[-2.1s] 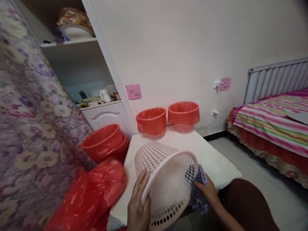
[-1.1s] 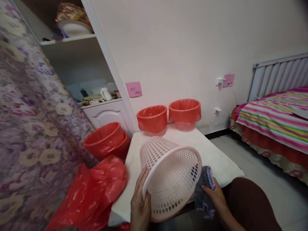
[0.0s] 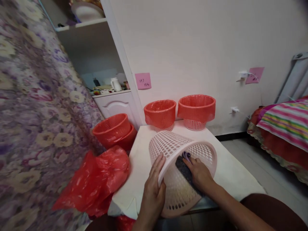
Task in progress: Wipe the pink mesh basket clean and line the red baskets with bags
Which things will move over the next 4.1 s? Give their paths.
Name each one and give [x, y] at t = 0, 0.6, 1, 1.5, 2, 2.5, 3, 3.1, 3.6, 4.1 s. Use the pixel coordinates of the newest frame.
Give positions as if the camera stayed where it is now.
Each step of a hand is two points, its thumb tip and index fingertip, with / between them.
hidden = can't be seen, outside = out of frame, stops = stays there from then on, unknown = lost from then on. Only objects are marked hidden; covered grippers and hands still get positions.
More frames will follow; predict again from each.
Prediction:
pink mesh basket: [180, 167] [185, 161] [184, 165] [186, 159] [183, 164] [182, 168] [182, 164] [183, 163] [182, 167] [184, 166]
dark gray-purple cleaning cloth: [185, 169] [180, 193] [185, 163] [179, 190] [184, 180] [181, 168] [181, 198] [179, 193] [183, 180] [185, 166]
left hand: [160, 179]/[164, 159] [168, 173]/[174, 153] [166, 178]/[172, 155] [167, 178]/[173, 154] [167, 189]/[157, 173] [167, 189]/[171, 165] [168, 188]/[173, 161] [167, 186]/[173, 160] [169, 197]/[160, 180] [173, 188]/[174, 165]
right hand: [195, 171]/[184, 159] [172, 181]/[167, 169] [194, 169]/[185, 162] [175, 193]/[168, 176] [186, 184]/[180, 169] [192, 176]/[183, 167] [176, 202]/[166, 185] [180, 196]/[171, 182] [186, 183]/[180, 170] [199, 173]/[188, 164]

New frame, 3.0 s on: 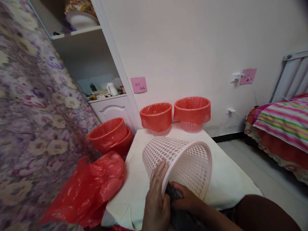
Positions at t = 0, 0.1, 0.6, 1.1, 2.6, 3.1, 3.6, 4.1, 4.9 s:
pink mesh basket: [176, 169] [176, 169] [177, 172] [178, 172] [181, 171] [182, 171] [184, 170] stops
dark gray-purple cleaning cloth: [177, 205] [175, 200] [180, 186] [182, 170] [177, 196] [182, 193] [186, 176] [184, 197] [184, 199]
left hand: [162, 196]/[166, 167] [161, 193]/[166, 166] [165, 205]/[154, 187] [167, 196]/[167, 172] [172, 200]/[171, 177] [172, 197]/[172, 173] [171, 191]/[174, 167] [174, 199]/[173, 179] [174, 195]/[174, 174]
right hand: [171, 210]/[162, 192] [176, 203]/[167, 188] [183, 189]/[177, 175] [196, 177]/[185, 168] [176, 205]/[167, 188] [184, 193]/[175, 180] [195, 183]/[186, 173] [178, 198]/[168, 184] [177, 201]/[170, 185]

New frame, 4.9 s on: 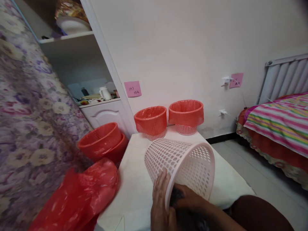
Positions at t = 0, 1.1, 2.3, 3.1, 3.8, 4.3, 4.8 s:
pink mesh basket: [180, 175] [182, 179] [174, 178] [177, 172] [178, 171] [180, 181] [181, 178]
dark gray-purple cleaning cloth: [180, 206] [178, 204] [174, 194] [171, 200] [175, 203] [185, 178] [173, 209]
left hand: [168, 202]/[168, 180] [160, 212]/[158, 194] [154, 201]/[156, 179] [163, 203]/[160, 183] [164, 197]/[166, 174] [163, 208]/[165, 183] [160, 211]/[159, 188]
right hand: [173, 208]/[165, 192] [175, 202]/[168, 186] [182, 203]/[174, 195] [171, 212]/[161, 195] [171, 211]/[163, 197] [190, 178]/[181, 168] [170, 220]/[162, 202]

